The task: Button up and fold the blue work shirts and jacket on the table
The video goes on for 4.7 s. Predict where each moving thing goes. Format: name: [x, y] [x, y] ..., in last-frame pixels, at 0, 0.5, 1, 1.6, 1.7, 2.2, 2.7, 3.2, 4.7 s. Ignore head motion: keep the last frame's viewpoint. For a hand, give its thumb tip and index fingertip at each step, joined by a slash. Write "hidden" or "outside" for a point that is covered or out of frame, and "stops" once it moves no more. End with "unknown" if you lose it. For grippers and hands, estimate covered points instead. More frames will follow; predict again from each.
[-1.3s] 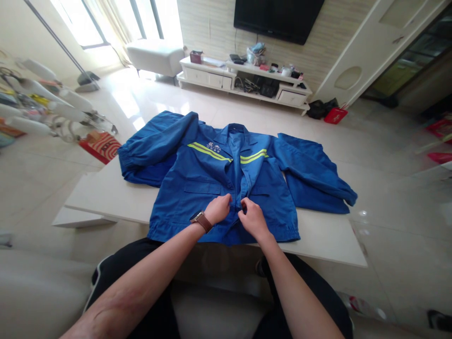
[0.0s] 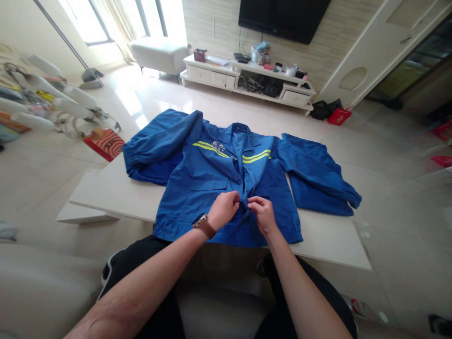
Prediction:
left hand: [236, 204]/[240, 204] [235, 206]/[239, 206] [234, 205]/[239, 206] [239, 202]/[238, 207] [239, 202]/[238, 206] [236, 204]/[236, 199] stops
right hand: [247, 204]/[245, 203] [244, 204]/[241, 203] [242, 205]/[241, 203] [238, 207]/[241, 208] [239, 206]/[242, 208] [241, 204]/[242, 206] stops

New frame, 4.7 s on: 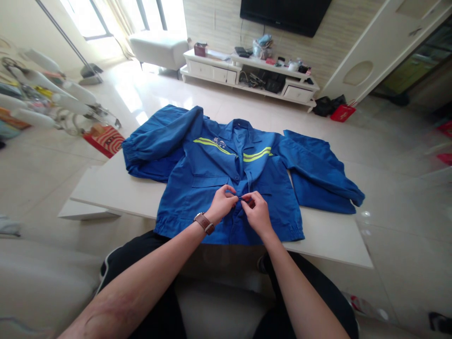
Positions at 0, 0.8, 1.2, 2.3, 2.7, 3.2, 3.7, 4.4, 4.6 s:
blue work jacket with yellow stripes: [237, 175] [237, 175] [237, 175] [237, 178] [236, 181] [235, 181] [236, 189] stops
left hand: [238, 200]/[236, 193] [241, 198]/[233, 190] [239, 200]/[234, 189] [236, 217]/[237, 210] [237, 222]/[238, 216] [227, 241]/[223, 245] [232, 261]/[227, 266] [237, 208]/[236, 205] [239, 210]/[238, 206]
right hand: [243, 201]/[241, 201] [244, 201]/[241, 200] [244, 201]/[240, 197] [247, 202]/[245, 198] [251, 209]/[245, 195] [250, 207]/[242, 203] [249, 210]/[248, 207] [251, 204]/[252, 201] [252, 204]/[254, 201]

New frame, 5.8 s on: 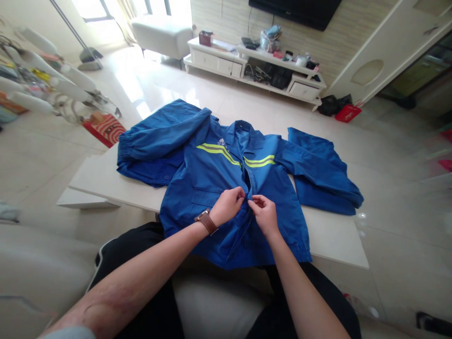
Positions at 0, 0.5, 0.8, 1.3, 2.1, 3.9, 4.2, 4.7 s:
left hand: [242, 199]/[245, 200] [243, 200]/[245, 200] [250, 198]/[244, 202] [244, 198]/[242, 200] [242, 198]/[242, 198] [245, 197]/[236, 195] [245, 199]/[241, 196] [244, 201]/[245, 202]

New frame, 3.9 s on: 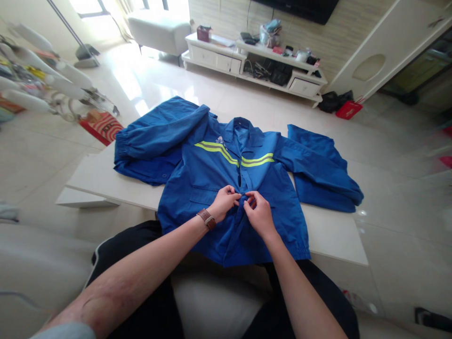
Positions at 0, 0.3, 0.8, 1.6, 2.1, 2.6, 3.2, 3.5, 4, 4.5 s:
blue work jacket with yellow stripes: [239, 181] [238, 181] [239, 182] [238, 182] [238, 182] [237, 180] [238, 182] [238, 189] [239, 193] [239, 196]
left hand: [243, 195]/[235, 193] [243, 197]/[239, 193] [242, 199]/[243, 200] [241, 198]/[239, 199] [242, 198]/[241, 199] [241, 194]/[239, 195] [242, 203]/[239, 211] [245, 221]/[239, 231] [226, 220]/[229, 203] [235, 205]/[231, 209]
right hand: [245, 201]/[244, 196] [245, 202]/[243, 197] [246, 202]/[243, 197] [246, 202]/[242, 198] [245, 202]/[239, 198] [245, 206]/[239, 192] [247, 199]/[246, 189] [248, 202]/[247, 193] [258, 206]/[251, 204] [249, 206]/[245, 207]

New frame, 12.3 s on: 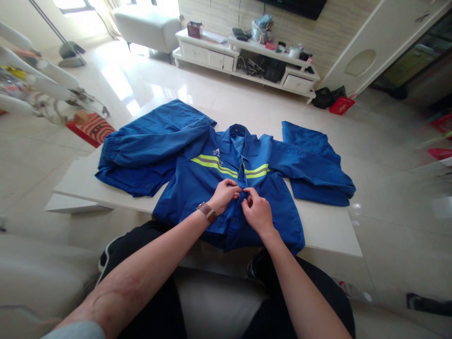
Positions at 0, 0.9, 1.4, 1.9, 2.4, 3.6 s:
left hand: [242, 190]/[235, 184] [247, 195]/[241, 196] stops

